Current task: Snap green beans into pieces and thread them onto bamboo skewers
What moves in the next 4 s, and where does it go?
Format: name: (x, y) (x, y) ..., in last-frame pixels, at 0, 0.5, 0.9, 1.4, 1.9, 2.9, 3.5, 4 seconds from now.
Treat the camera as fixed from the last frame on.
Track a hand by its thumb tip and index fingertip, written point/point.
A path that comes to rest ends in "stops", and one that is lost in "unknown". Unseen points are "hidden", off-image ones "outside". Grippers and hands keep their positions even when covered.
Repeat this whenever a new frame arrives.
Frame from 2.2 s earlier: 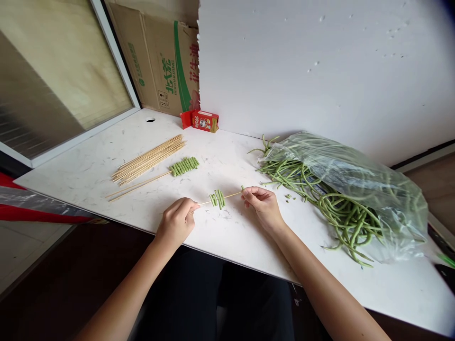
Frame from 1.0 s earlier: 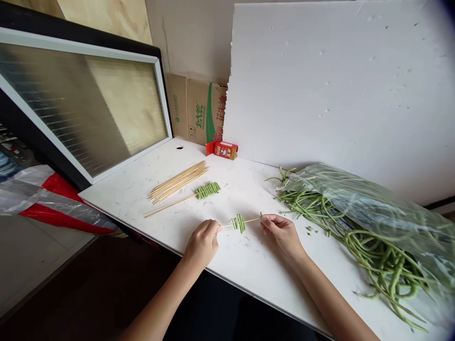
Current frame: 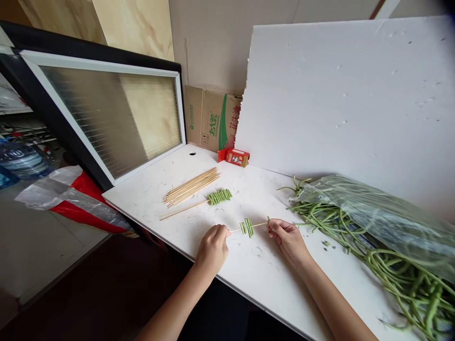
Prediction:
short green bean piece: (269, 221) (268, 221) (255, 230) (255, 230) hidden hidden hidden hidden
short green bean piece: hidden hidden hidden hidden hidden (292, 232) (282, 220) (277, 221)
left hand: (219, 235)/(229, 239) (217, 236)/(227, 239) (220, 237)/(231, 240) (223, 235)/(231, 241) (223, 235)/(232, 239) (228, 233)/(232, 238) stops
right hand: (271, 222)/(269, 226) (270, 222)/(267, 226) (258, 230)/(256, 235) (258, 228)/(256, 233) (269, 222)/(263, 233) (296, 233)/(292, 236) (284, 219)/(280, 226) (280, 222)/(275, 225)

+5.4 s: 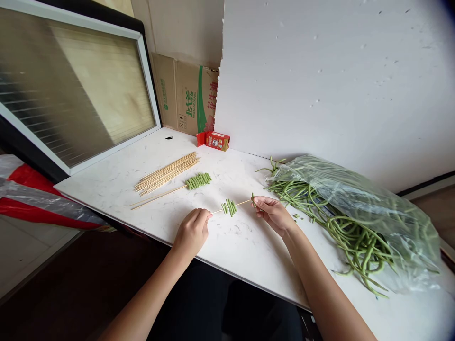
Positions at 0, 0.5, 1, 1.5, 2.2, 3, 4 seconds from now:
right hand: (254, 200)/(253, 203) (254, 199)/(251, 203) (252, 201)/(249, 203) (250, 201)/(248, 204) (247, 202)/(246, 205) (251, 202)/(248, 205) (249, 199)/(242, 206)

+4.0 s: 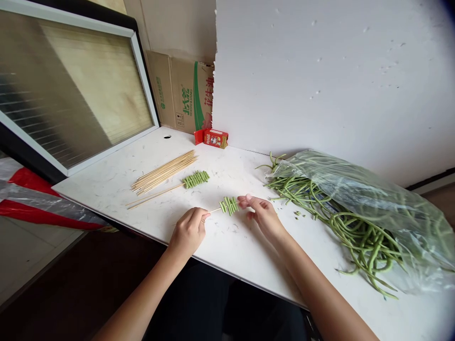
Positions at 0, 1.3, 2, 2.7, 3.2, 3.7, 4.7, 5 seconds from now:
short green bean piece: hidden (266, 204) (258, 187) (250, 191) (249, 191) (248, 191) (249, 194) (248, 195)
right hand: (247, 196)/(240, 203) (271, 202)/(267, 205) (259, 188)/(255, 190) (253, 193)/(248, 195) (251, 194)/(248, 196) (251, 195)/(249, 196) stops

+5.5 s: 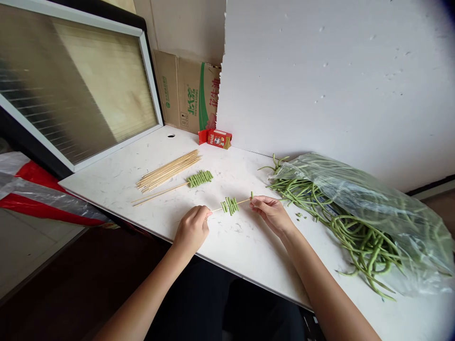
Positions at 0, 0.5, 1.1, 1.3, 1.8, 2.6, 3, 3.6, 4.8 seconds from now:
short green bean piece: hidden hidden hidden hidden hidden hidden (268, 207) (268, 206) (260, 201)
left hand: (201, 215)/(210, 218) (203, 213)/(211, 217) (202, 215)/(211, 217) (201, 215)/(210, 217) (202, 215)/(211, 219) (208, 215)/(213, 218) (209, 214)/(212, 217) stops
right hand: (252, 200)/(252, 201) (256, 197)/(252, 200) (253, 198)/(251, 202) (252, 198)/(250, 201) (248, 200)/(247, 204) (261, 190)/(250, 199) (270, 198)/(267, 202) (269, 206)/(268, 209) (262, 206)/(257, 205)

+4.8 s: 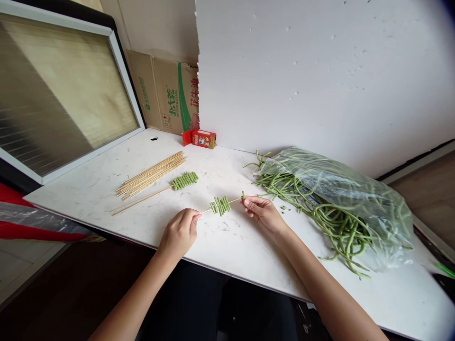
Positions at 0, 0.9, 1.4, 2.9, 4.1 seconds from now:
right hand: (245, 202)/(241, 201) (246, 201)/(242, 202) (245, 203)/(243, 203) (242, 203)/(240, 206) (266, 185)/(247, 199)

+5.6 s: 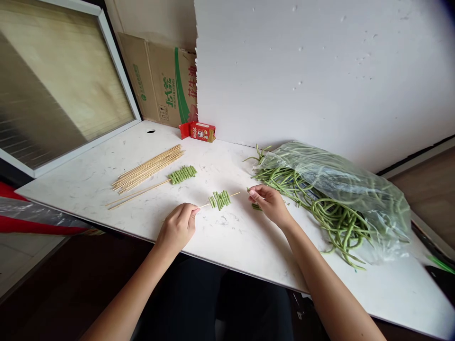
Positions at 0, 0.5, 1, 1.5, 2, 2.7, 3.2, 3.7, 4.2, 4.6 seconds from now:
short green bean piece: (250, 190) (241, 189) (241, 188) (241, 189) (241, 190) (240, 193) stops
left hand: (195, 211)/(198, 213) (195, 211)/(198, 213) (195, 211)/(198, 213) (195, 211)/(198, 213) (191, 212)/(199, 214) (188, 213)/(198, 216) stops
right hand: (250, 192)/(249, 194) (246, 194)/(244, 194) (246, 193)/(242, 195) (247, 194)/(242, 195) (246, 195)/(242, 197) (242, 198)/(240, 199) (242, 199)/(240, 199) stops

